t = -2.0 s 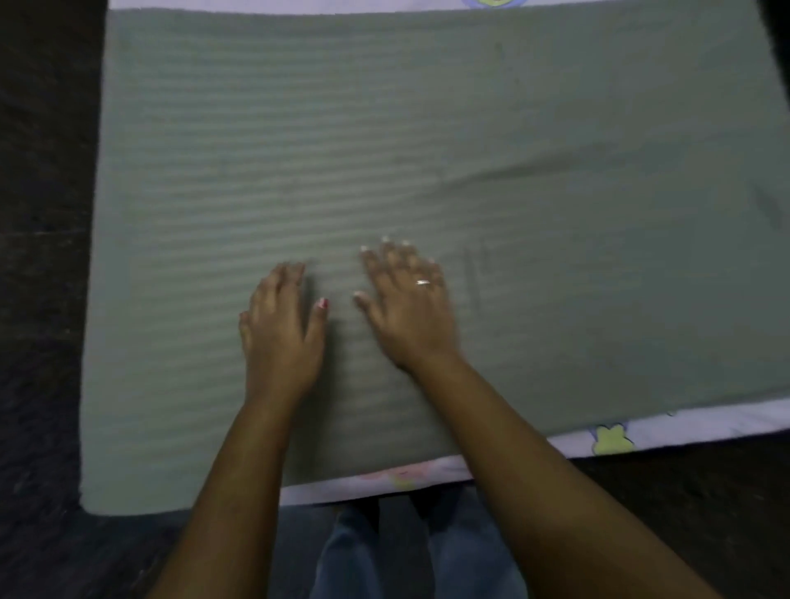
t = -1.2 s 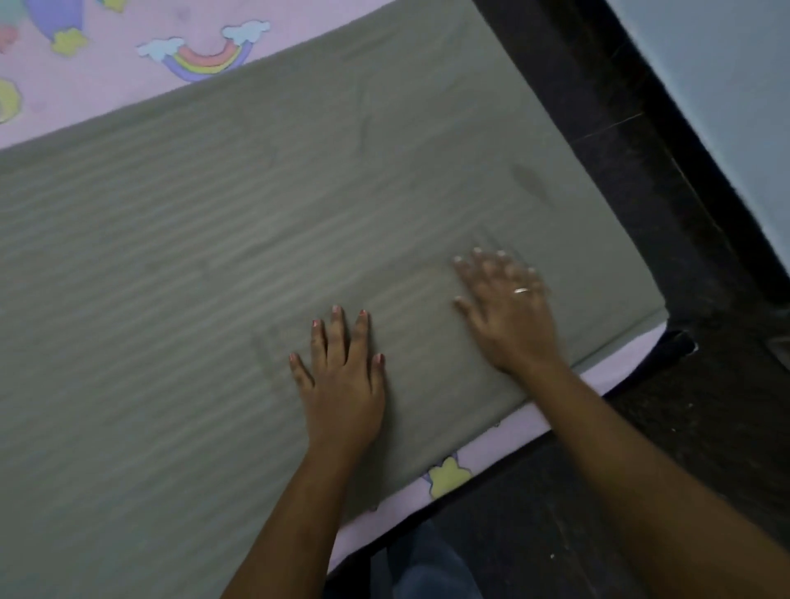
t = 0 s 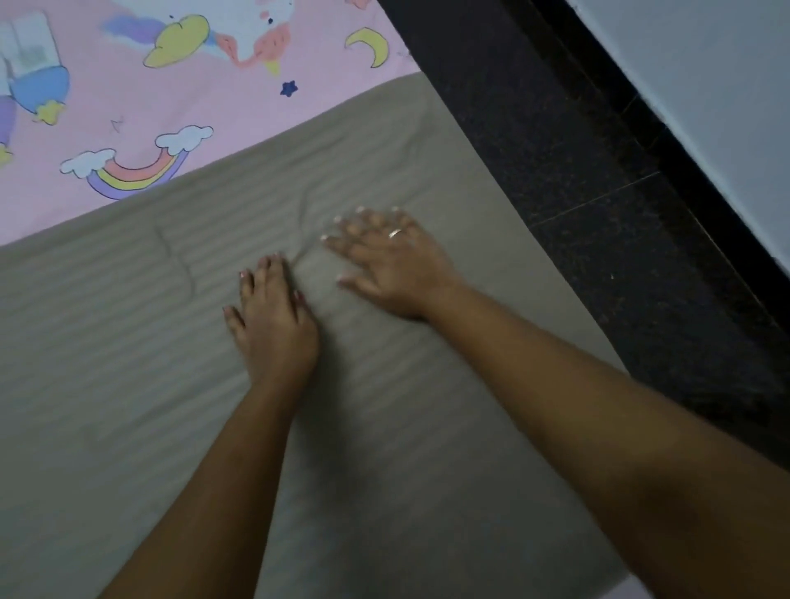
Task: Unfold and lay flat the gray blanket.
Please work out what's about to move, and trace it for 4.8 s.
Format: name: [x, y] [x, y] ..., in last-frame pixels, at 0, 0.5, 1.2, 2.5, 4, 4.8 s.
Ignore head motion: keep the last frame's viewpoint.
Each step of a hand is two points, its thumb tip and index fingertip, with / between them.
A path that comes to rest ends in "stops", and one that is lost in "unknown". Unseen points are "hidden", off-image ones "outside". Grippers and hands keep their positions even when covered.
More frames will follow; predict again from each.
gray striped blanket: [247, 371] [224, 375] [199, 422] [126, 441] [200, 409] [115, 463]
left hand: [291, 292]/[268, 255] [282, 265]/[242, 235] [267, 267]/[255, 229] outside [331, 407]/[297, 357] outside
right hand: [339, 274]/[327, 233] [265, 245]/[247, 213] [233, 237]/[231, 199] outside [510, 252]/[532, 229] [80, 550]/[110, 473]

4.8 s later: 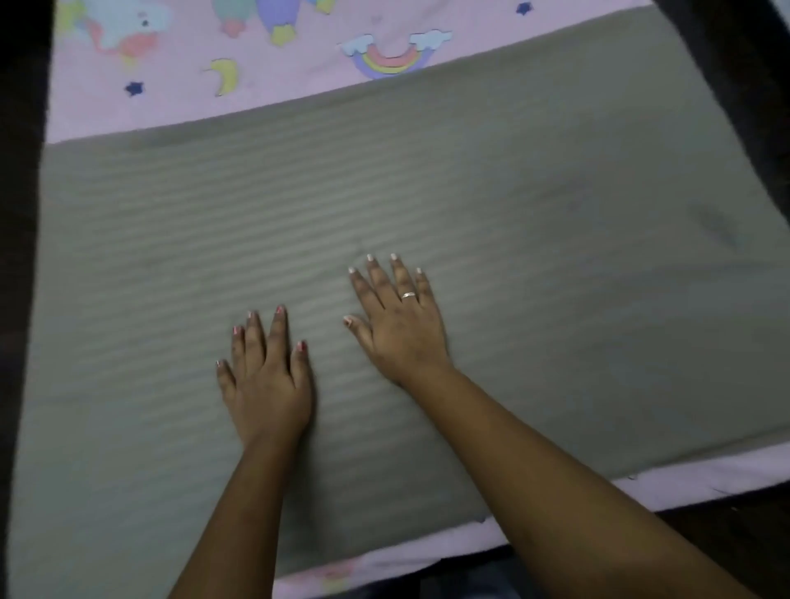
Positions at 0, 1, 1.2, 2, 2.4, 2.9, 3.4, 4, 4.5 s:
gray striped blanket: [377, 266] [320, 305] [362, 297] [439, 255] [434, 260] [408, 272] [437, 257] [462, 252] [431, 247]
left hand: [297, 345]/[276, 311] [143, 404]/[107, 374] [254, 342]/[225, 307] [611, 319]/[580, 271] [371, 292]/[344, 263] [459, 356]/[441, 307] [479, 256]/[455, 211] [572, 171]/[538, 127] [555, 182]/[525, 143]
right hand: [352, 315]/[363, 277] [165, 355]/[166, 316] [299, 279]/[303, 244] outside [384, 373]/[374, 342] [709, 320]/[730, 287] [469, 239]/[462, 202] [656, 90]/[673, 66] [493, 137]/[481, 106]

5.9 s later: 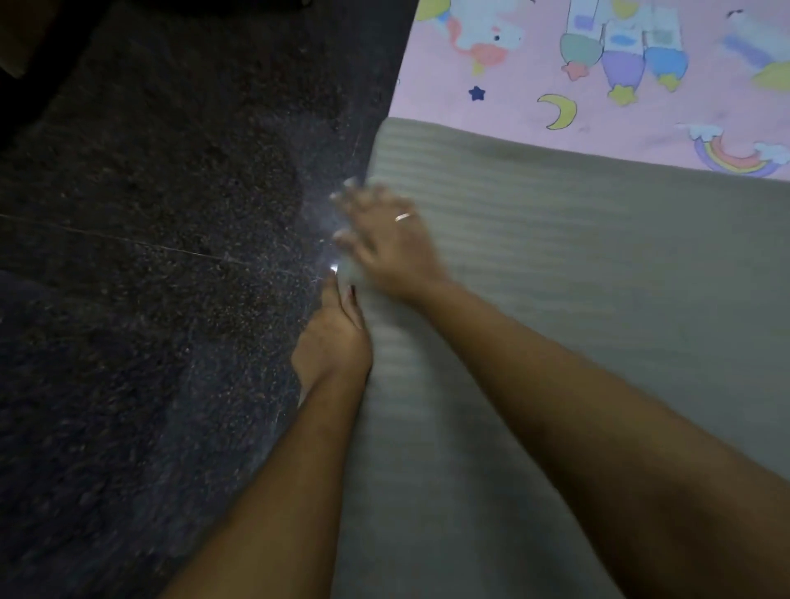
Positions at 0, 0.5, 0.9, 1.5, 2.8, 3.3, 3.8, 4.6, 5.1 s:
gray striped blanket: [586, 358] [565, 354] [576, 355] [590, 377] [640, 386] [623, 363] [589, 349] [620, 335] [645, 330]
left hand: [349, 287]/[330, 272] [351, 289]/[331, 273] [348, 295]/[333, 298] [284, 548]/[270, 520] [328, 475]/[323, 451] [561, 439]/[524, 399] outside outside outside
right hand: [339, 236]/[338, 199] [415, 172]/[441, 140] [305, 266]/[327, 264] [236, 522]/[287, 501] [314, 597]/[299, 504] [455, 420]/[464, 375] outside outside outside

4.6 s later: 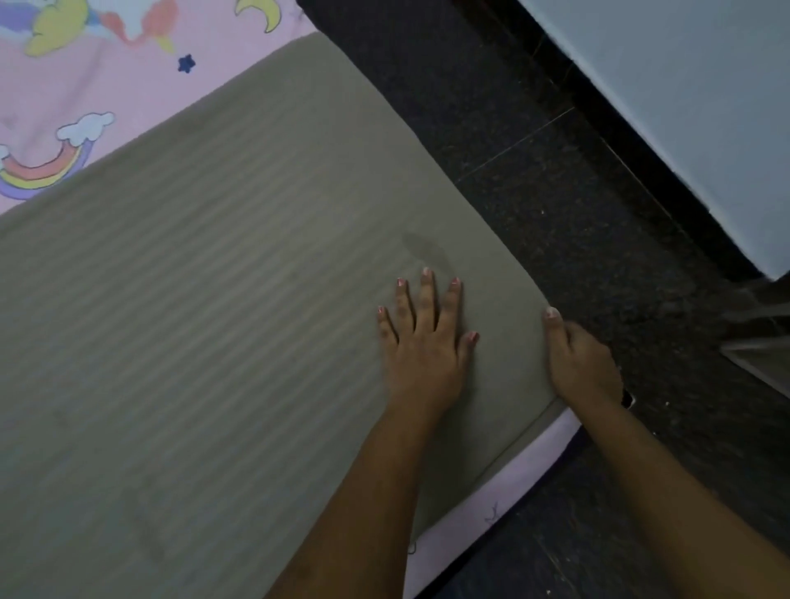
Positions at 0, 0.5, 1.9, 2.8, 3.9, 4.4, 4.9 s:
gray striped blanket: [216, 333] [226, 314] [160, 368] [162, 401] [196, 405] stops
left hand: [472, 325]/[451, 274] [505, 333]/[478, 276] outside/[237, 564] outside unknown
right hand: [550, 310]/[547, 321] [562, 298]/[552, 322] [287, 535]/[294, 471] outside unknown

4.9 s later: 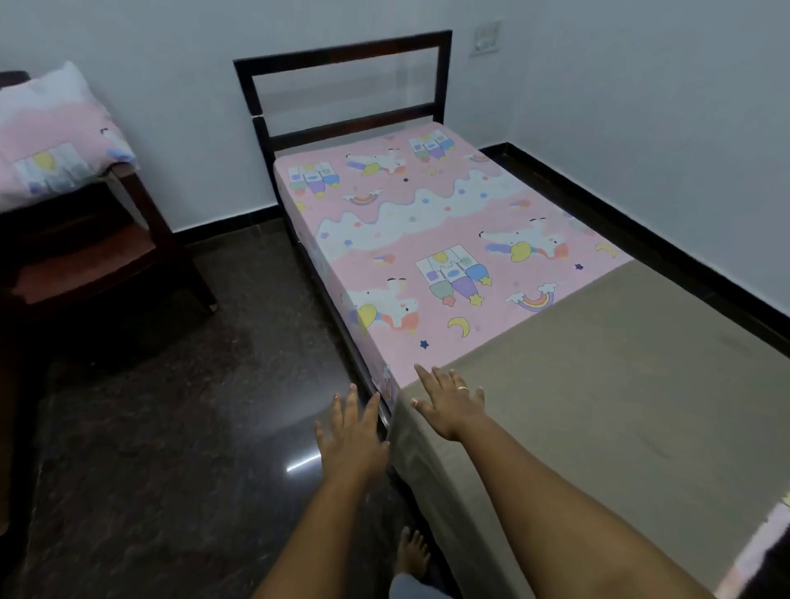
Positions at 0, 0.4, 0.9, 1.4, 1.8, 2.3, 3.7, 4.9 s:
left hand: [392, 433]/[372, 383] [378, 322]/[370, 291] [397, 257]/[407, 235] [453, 276]/[464, 262] [407, 272]/[412, 265] [447, 263]/[452, 257] [397, 255]/[404, 248] [317, 213]/[315, 206]
right hand: [413, 395]/[418, 360] [412, 285]/[416, 263] [437, 263]/[452, 254] [498, 287]/[516, 284] [409, 269]/[416, 268] [504, 274]/[524, 272] [433, 260]/[450, 267] [357, 220]/[367, 218]

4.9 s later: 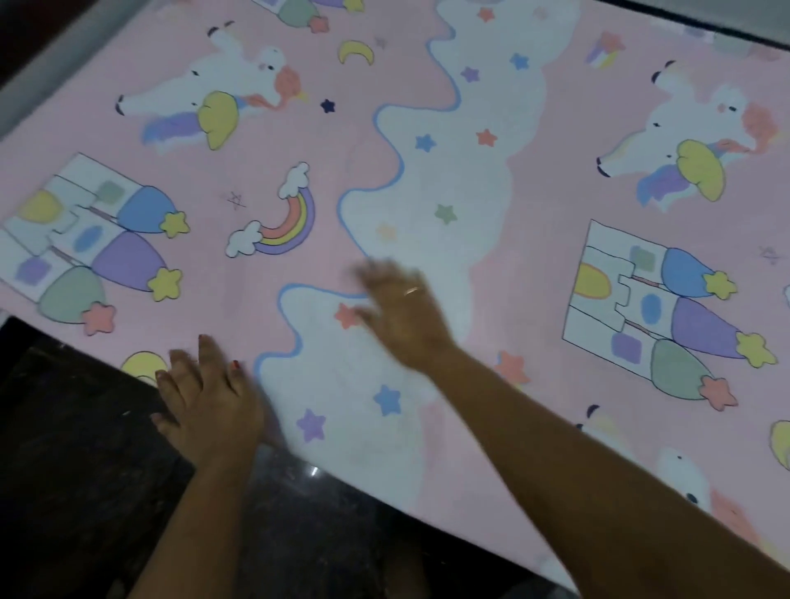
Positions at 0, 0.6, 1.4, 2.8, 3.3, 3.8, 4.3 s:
left hand: [232, 365]/[201, 339] [155, 350]/[114, 324] [102, 244]/[67, 234] outside outside [109, 209]/[107, 180] [18, 194]/[24, 180]
right hand: [355, 308]/[359, 276] [211, 357]/[191, 316] [186, 215]/[190, 189] outside outside [155, 201]/[178, 182] [96, 197]/[104, 174]

